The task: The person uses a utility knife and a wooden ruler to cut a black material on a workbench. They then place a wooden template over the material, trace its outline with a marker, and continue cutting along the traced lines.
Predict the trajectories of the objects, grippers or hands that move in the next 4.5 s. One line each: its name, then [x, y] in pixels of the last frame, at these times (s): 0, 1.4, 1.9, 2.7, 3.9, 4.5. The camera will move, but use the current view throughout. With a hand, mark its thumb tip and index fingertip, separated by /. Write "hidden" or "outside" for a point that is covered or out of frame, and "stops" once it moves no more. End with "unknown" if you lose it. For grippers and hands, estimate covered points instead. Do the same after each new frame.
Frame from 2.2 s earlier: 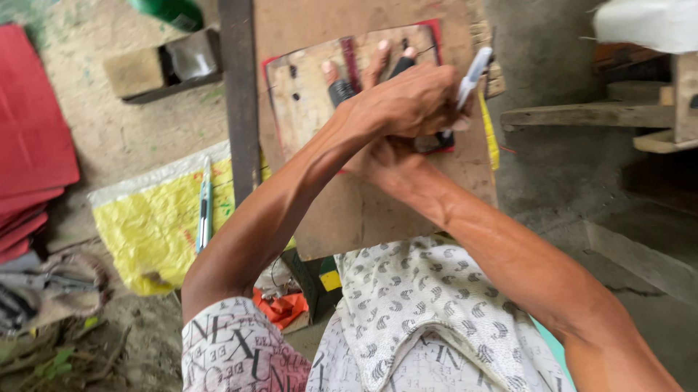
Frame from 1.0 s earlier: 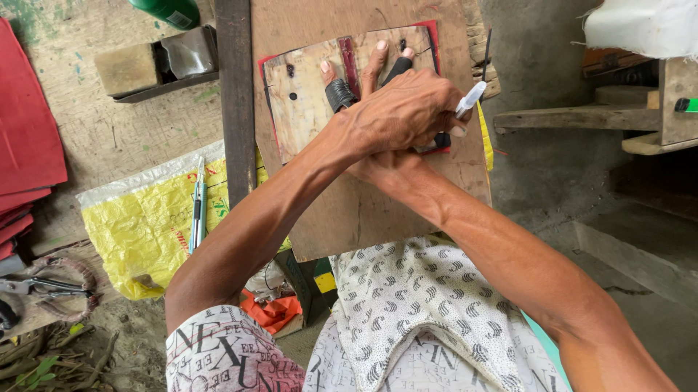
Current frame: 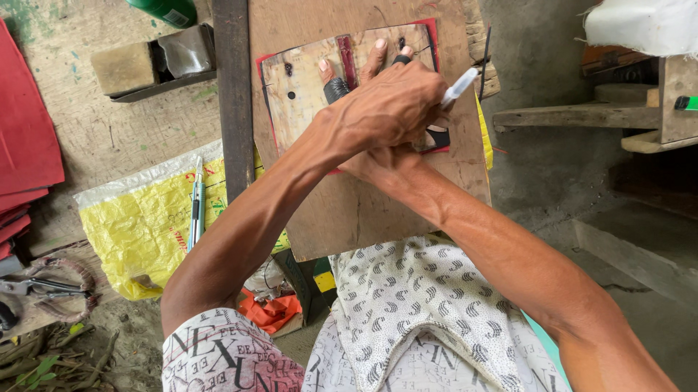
clear white pen: [456, 91] [462, 110] [468, 70] [466, 56] [429, 14] [352, 30]
left hand: [438, 116]/[436, 117] [443, 127]/[443, 125] [455, 103]/[447, 104] [461, 81]/[447, 84] outside outside
right hand: [337, 143]/[326, 106] [341, 138]/[333, 104] [343, 137]/[337, 105] [340, 132]/[335, 89] [336, 136]/[356, 99] [342, 138]/[362, 108]

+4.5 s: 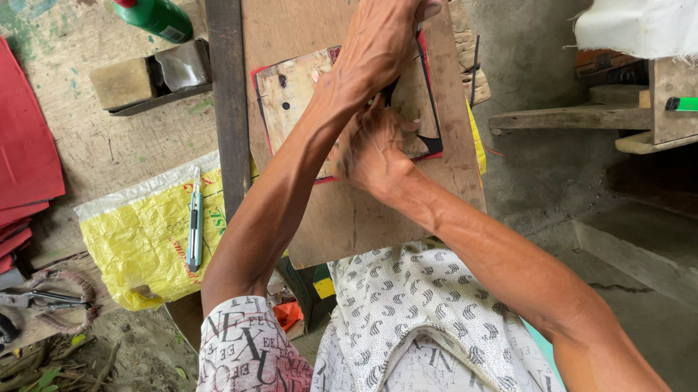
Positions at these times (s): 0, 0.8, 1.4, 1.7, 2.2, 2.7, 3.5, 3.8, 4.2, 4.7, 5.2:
clear white pen: [344, 43] [217, 73] [253, 109] [259, 104] [249, 90] [299, 118] [196, 93] [244, 84] [268, 73] [319, 40] [263, 74]
wooden template with red center strip: [346, 110] [360, 118] [356, 112] [359, 110] [352, 103] [357, 129] [364, 122] [373, 122] stops
left hand: [417, 10]/[419, 3] [256, 60]/[268, 59] [280, 99]/[288, 94] [287, 93]/[294, 95] [278, 79]/[290, 75] [285, 142]/[282, 109] [237, 89]/[241, 79] [277, 76]/[274, 74] [293, 70]/[287, 68] [325, 59]/[321, 55] [284, 78]/[282, 77]
right hand: [336, 147]/[356, 117] [329, 161]/[328, 85] [333, 158]/[328, 81] [336, 157]/[332, 86] [357, 144]/[326, 83] [350, 172]/[331, 107] [359, 166]/[319, 93] [374, 159]/[315, 93] [370, 157]/[318, 93] [368, 161]/[336, 107] [367, 161]/[318, 96]

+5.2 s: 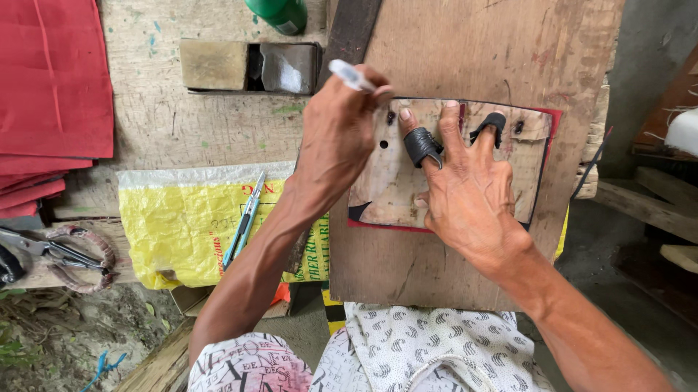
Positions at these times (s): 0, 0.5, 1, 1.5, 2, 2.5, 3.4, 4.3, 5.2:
clear white pen: [358, 79] [426, 80] [435, 77] [443, 60] [508, 72] [520, 87] [441, 51] [317, 140] [332, 157]
wooden template with red center strip: [453, 164] [448, 164] [438, 159] [433, 159] [429, 159] [429, 162] [434, 158] [456, 163] [455, 163]
left hand: [380, 92]/[378, 90] [422, 92]/[419, 81] [446, 101]/[450, 80] [470, 80]/[474, 66] [504, 93]/[521, 71] [510, 102]/[534, 85] [462, 85]/[460, 73] [346, 131]/[343, 122] [358, 133]/[352, 120]
right hand: [428, 201]/[405, 119] [428, 201]/[415, 134] [413, 194]/[429, 142] [407, 195]/[423, 154] [407, 197]/[423, 152] [407, 198]/[423, 158] [412, 192]/[427, 141] [390, 189]/[395, 125] [385, 184]/[381, 112]

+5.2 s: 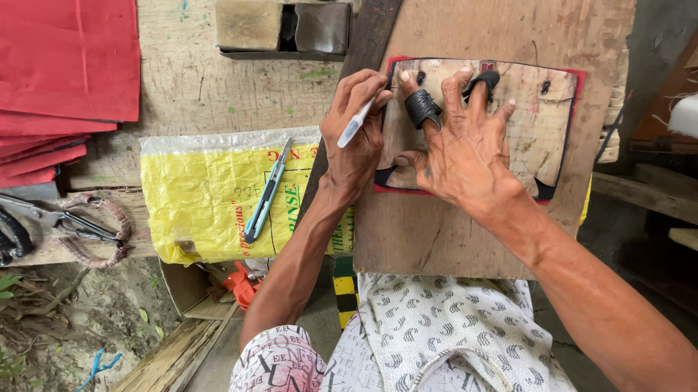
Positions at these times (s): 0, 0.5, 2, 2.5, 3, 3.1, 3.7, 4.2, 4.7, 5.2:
clear white pen: [360, 118] [367, 117] [355, 149] [341, 146] [355, 157] [359, 157] [358, 150] [357, 153] [392, 138] [342, 152]
left hand: [385, 95]/[382, 79] [386, 98]/[384, 84] [377, 139]/[373, 130] [368, 155]/[368, 153] [376, 172]/[374, 163] [380, 174]/[377, 164] [372, 163]/[369, 156] [377, 171]/[374, 164] [400, 159]/[395, 151] [366, 162]/[362, 158]
right hand: [406, 154]/[406, 78] [406, 152]/[407, 77] [407, 152]/[409, 87] [408, 165]/[413, 87] [421, 166]/[406, 83] [422, 166]/[407, 84] [423, 167]/[406, 83] [417, 165]/[407, 83] [429, 162]/[404, 83] [415, 163]/[406, 83]

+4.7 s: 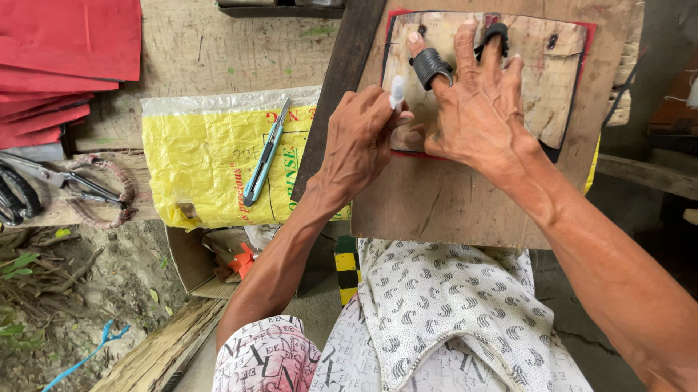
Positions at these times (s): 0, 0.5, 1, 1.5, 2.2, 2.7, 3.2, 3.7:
clear white pen: [397, 95] [346, 111] [357, 109] [367, 107] [358, 109] [379, 130] [379, 124] [364, 120]
left hand: [405, 117]/[400, 108] [370, 121]/[366, 116] [380, 121]/[375, 112] [387, 118]/[383, 111] [388, 124]/[386, 118] [398, 140]/[398, 135] [400, 136]/[401, 131] [390, 136]/[395, 131]
right hand: [434, 129]/[411, 42] [420, 130]/[413, 42] [421, 131]/[413, 42] [427, 129]/[412, 41] [423, 131]/[417, 40] [446, 129]/[425, 55] [437, 135]/[427, 56] [457, 144]/[432, 56]

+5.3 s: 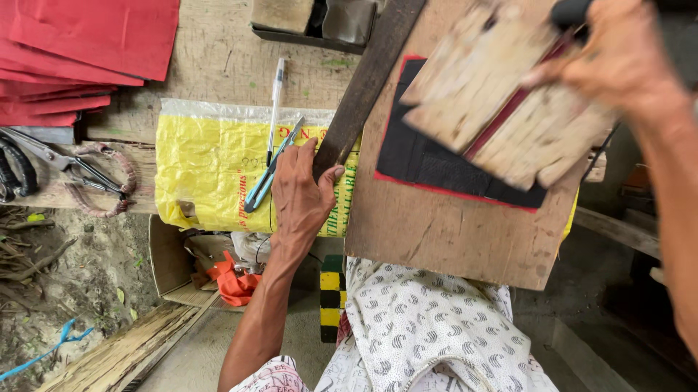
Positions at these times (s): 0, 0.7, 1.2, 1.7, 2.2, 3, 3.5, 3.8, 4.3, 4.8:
wooden template with red center strip: [515, 96] [527, 64] [539, 31] stops
long dark ruler: [369, 76] [373, 71] [417, 89] [416, 108] [413, 109] stops
left hand: [336, 167]/[314, 139] [328, 160]/[319, 158] [371, 202]/[375, 205] [379, 229]/[377, 235] [378, 227]/[378, 230] [378, 228]/[374, 238] [379, 224]/[373, 238] stops

